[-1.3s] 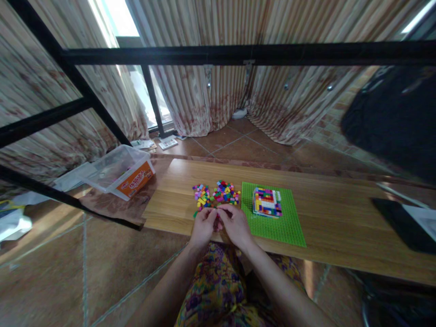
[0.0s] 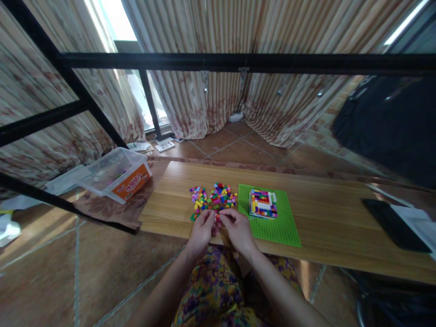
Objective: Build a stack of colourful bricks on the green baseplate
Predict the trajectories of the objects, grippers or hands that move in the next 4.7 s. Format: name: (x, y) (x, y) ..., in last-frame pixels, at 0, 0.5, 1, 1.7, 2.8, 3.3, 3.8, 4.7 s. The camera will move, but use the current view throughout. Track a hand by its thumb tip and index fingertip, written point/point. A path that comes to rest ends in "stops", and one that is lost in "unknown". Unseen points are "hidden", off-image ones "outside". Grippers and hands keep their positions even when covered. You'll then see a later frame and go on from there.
left hand: (218, 211)/(217, 217) (221, 214)/(219, 218) (221, 216)/(219, 220) (217, 210)/(216, 215) (216, 213)/(213, 213) (216, 213)/(214, 215) (214, 218)/(214, 220) (220, 237)/(219, 237)
right hand: (220, 215)/(217, 216) (221, 217)/(217, 214) (219, 218)/(216, 218) (223, 209)/(215, 207) (217, 216)/(214, 217) (222, 204)/(218, 204) (213, 202)/(209, 203) (201, 210)/(204, 209)

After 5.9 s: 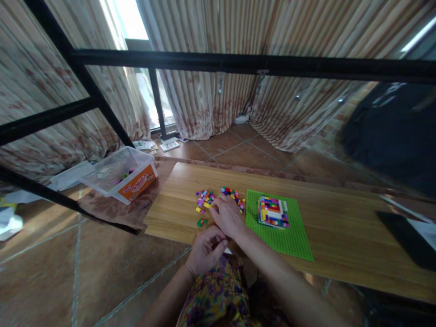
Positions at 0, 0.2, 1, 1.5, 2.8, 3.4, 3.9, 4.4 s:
yellow brick: (207, 205) (219, 208) (288, 213) (284, 211) stops
right hand: (212, 208)/(211, 209) (224, 211)/(221, 214) (293, 216)/(289, 215) (287, 216)/(283, 215) (285, 206)/(284, 205) (284, 204)/(279, 207) stops

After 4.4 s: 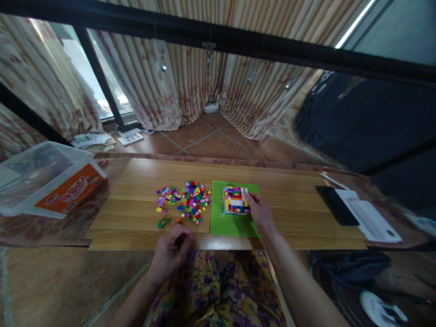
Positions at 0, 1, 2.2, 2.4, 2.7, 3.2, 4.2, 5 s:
small dark red brick: hidden hidden hidden hidden hidden hidden (246, 208) (247, 199)
left hand: (191, 236)/(191, 239) (190, 236)/(190, 239) (169, 238)/(170, 231) (171, 224)/(156, 207) (180, 204)/(168, 192) (183, 203)/(179, 193) (181, 203)/(178, 195) (179, 201)/(177, 195)
right hand: (245, 193)/(242, 195) (246, 195)/(243, 192) (247, 211)/(245, 203) (213, 227)/(209, 222) (199, 225)/(196, 214) (198, 220)/(196, 211) (248, 211)/(247, 206) (248, 198)/(250, 193)

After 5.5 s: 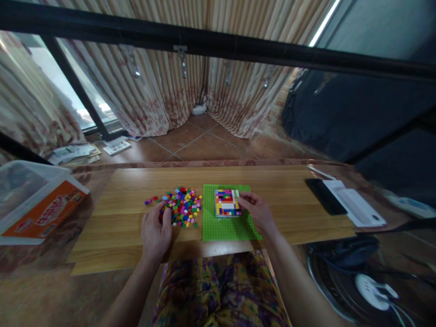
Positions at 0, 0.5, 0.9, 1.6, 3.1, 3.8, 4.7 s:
small purple brick: hidden hidden hidden hidden (247, 217) (239, 206) (239, 203)
right hand: (238, 198)/(240, 195) (238, 196)/(237, 197) (239, 197)/(237, 197) (207, 222)/(201, 222) (247, 216)/(245, 212) (240, 205)/(240, 204) (239, 201)/(240, 207)

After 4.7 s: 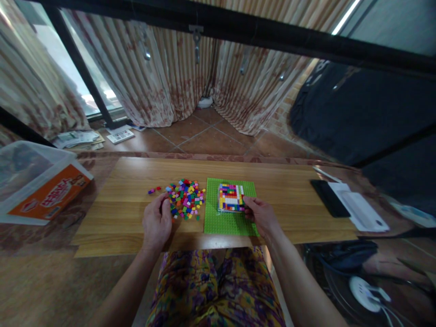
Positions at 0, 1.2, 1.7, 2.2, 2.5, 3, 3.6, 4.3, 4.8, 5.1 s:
left hand: (167, 201)/(169, 195) (167, 201)/(170, 196) (162, 203)/(168, 196) (160, 203)/(167, 196) (176, 210)/(179, 202) (178, 208)/(181, 206) stops
right hand: (243, 197)/(243, 202) (236, 209)/(234, 206) (185, 218)/(178, 214) (180, 211)/(176, 212) (186, 207)/(181, 204) (185, 206)/(180, 202) (185, 208)/(180, 208) (244, 205)/(244, 205) (241, 204)/(239, 201) (241, 203)/(239, 200)

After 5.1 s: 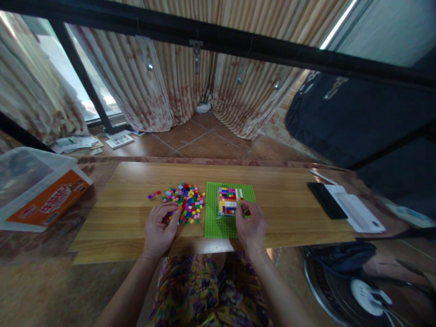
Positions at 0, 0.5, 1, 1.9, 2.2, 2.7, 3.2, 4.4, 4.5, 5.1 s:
right hand: (241, 206)/(239, 204) (242, 209)/(237, 204) (241, 205)/(239, 206) (238, 205)/(237, 207) (238, 205)/(239, 206) (239, 205)/(239, 208) (241, 205)/(240, 209) (242, 201)/(242, 208) (245, 198)/(243, 204) (238, 199)/(241, 201)

